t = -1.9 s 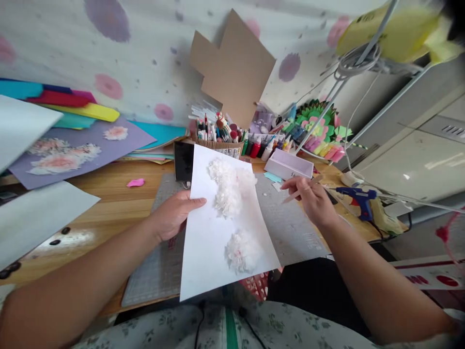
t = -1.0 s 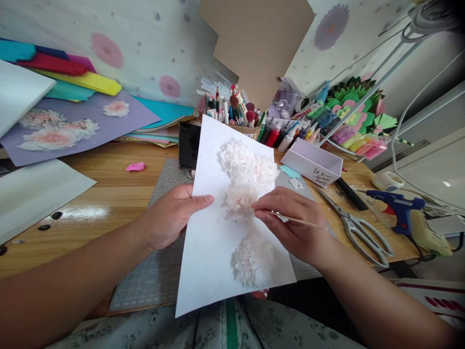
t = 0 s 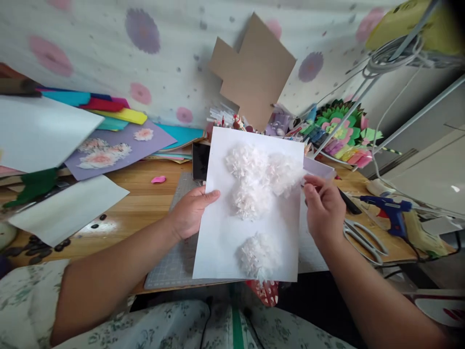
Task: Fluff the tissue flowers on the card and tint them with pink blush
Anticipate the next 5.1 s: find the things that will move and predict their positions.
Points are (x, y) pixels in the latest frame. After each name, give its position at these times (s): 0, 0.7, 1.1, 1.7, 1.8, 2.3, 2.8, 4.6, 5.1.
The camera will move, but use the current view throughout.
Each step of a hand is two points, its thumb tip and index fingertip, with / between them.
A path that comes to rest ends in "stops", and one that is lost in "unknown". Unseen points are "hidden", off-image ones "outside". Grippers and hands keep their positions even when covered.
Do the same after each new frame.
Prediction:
white card with tissue flowers: (251, 204) (273, 216) (277, 211) (288, 207) (285, 208) (278, 221) (283, 219) hidden (292, 240)
thin wooden stick: (304, 184) (347, 205) (362, 208) (378, 206) (374, 206) (371, 209) (377, 208) hidden (327, 199)
left hand: (224, 193)/(229, 188) (240, 227)/(229, 206) (240, 217)/(237, 217) (204, 214)/(191, 200) (229, 224)/(204, 190) (235, 225)/(225, 206) (224, 230)/(230, 232) outside (207, 201)/(208, 196)
right hand: (306, 190)/(301, 188) (317, 203)/(313, 201) (330, 209)/(320, 207) (335, 207)/(328, 204) (332, 209)/(326, 205) (327, 215)/(322, 213) (330, 214)/(326, 212) unknown

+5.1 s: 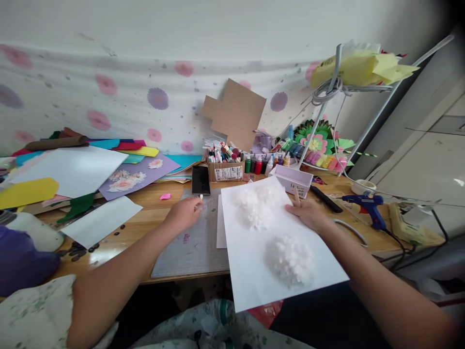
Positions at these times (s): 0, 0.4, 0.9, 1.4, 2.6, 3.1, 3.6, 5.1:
white card with tissue flowers: (272, 236) (246, 222) (239, 218) (234, 224) stops
thin wooden stick: (296, 198) (273, 198) (263, 200) (265, 200) (265, 202) (267, 203) (269, 204) (268, 207)
black smartphone: (201, 179) (201, 180) (195, 175) (200, 177) hidden (201, 168) stops
left hand: (203, 209)/(203, 205) (199, 187)/(199, 188) (188, 179)/(189, 181) (199, 171)/(199, 174) unknown
right hand: (284, 207)/(287, 209) (264, 204)/(268, 208) (261, 206)/(255, 200) (261, 207)/(255, 204) (260, 207)/(258, 203) unknown

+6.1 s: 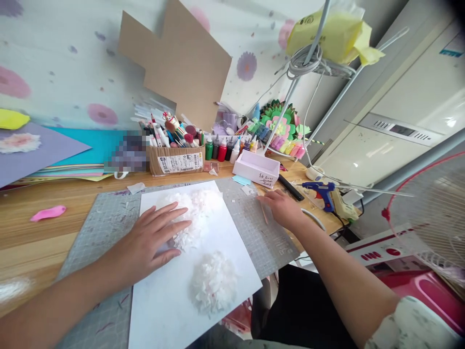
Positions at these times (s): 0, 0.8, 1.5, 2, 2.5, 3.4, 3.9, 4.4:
thin wooden stick: (262, 209) hidden hidden (259, 210) (263, 216) (251, 290) (253, 291) (261, 299)
small white tissue scrap: (136, 188) (136, 188) (136, 188) (129, 192) (119, 197) (200, 290) (200, 292) (200, 298)
left hand: (179, 247)/(190, 225) (157, 218)/(166, 217) (149, 215)/(160, 213) (141, 200)/(147, 192) (126, 195)/(117, 195) (195, 291)/(203, 284) (204, 302)/(194, 300) (201, 304)/(197, 313)
right hand: (270, 202)/(257, 198) (209, 175)/(210, 171) unknown

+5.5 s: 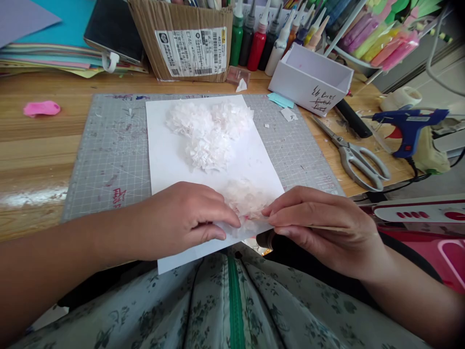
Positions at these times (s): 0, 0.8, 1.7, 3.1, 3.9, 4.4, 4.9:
thin wooden stick: (305, 225) (407, 222) (398, 202) (301, 231) (349, 219) (335, 229) (410, 204)
small white tissue scrap: (228, 229) (244, 215) hidden hidden hidden hidden (312, 231)
left hand: (227, 232)/(236, 230) (251, 225)/(242, 225) (244, 214)/(232, 222) (244, 216)/(237, 222) (227, 200)/(231, 208) (227, 231)/(245, 222) (233, 236)/(258, 224)
right hand: (282, 232)/(269, 232) (337, 217)/(316, 230) (379, 195)/(330, 211) (267, 229)/(261, 232) (316, 218)/(301, 223) (299, 231)/(287, 232) (409, 201)/(372, 211)

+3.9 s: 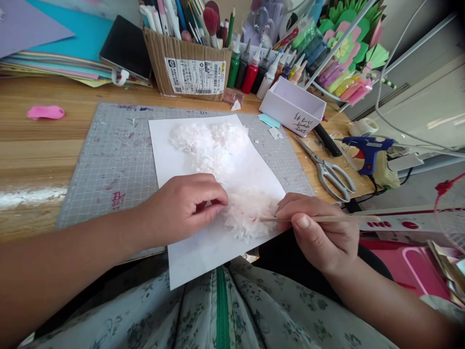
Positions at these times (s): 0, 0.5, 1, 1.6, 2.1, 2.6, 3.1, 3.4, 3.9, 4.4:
thin wooden stick: (312, 219) (303, 227) (348, 207) (309, 261) (289, 262) (295, 260) (312, 264) (315, 267) (331, 241) (334, 262)
left hand: (221, 204)/(223, 212) (219, 234)/(235, 226) (224, 238)/(247, 228) (224, 239)/(234, 233) (226, 242)/(234, 234) (225, 244)/(238, 230) (226, 244)/(242, 234) (225, 249)/(247, 239) (231, 244)/(239, 239) (238, 222)/(240, 236)
right hand: (291, 219)/(279, 223) (278, 229)/(269, 230) (349, 205)/(327, 213) (280, 249)/(268, 241) (260, 243)/(256, 244) (263, 241)/(258, 238) (274, 247)/(267, 243) (279, 253)/(270, 249) (300, 236)/(290, 234) (302, 267)/(285, 268)

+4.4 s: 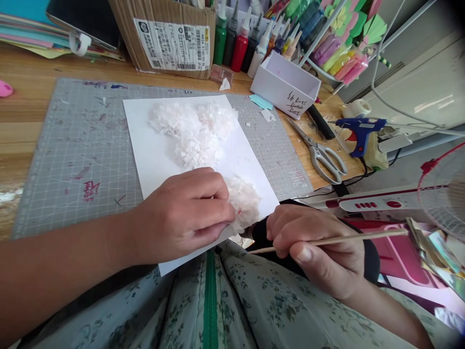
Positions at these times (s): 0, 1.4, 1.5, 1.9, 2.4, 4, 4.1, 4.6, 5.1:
white card with tissue flowers: (200, 170) (200, 170) (200, 170) (200, 170) (200, 170) (200, 170) (200, 170) (195, 157) (184, 165)
thin wooden stick: (327, 241) (305, 240) (308, 240) (294, 211) (344, 242) hidden (404, 218) (285, 155) hidden
small white tissue scrap: hidden (233, 203) (233, 203) (235, 215) hidden hidden hidden hidden hidden
left hand: (226, 207)/(229, 222) (229, 196)/(223, 204) (228, 195)/(222, 203) (231, 210)/(224, 216) (235, 209)/(228, 216) (230, 238)/(254, 212) (236, 234)/(260, 214) (191, 218)/(220, 204) (181, 149)/(188, 118)
right hand: (293, 248)/(275, 251) (261, 229)/(252, 222) (261, 229)/(253, 222) (259, 211)/(253, 207) (291, 234)/(278, 227) unknown

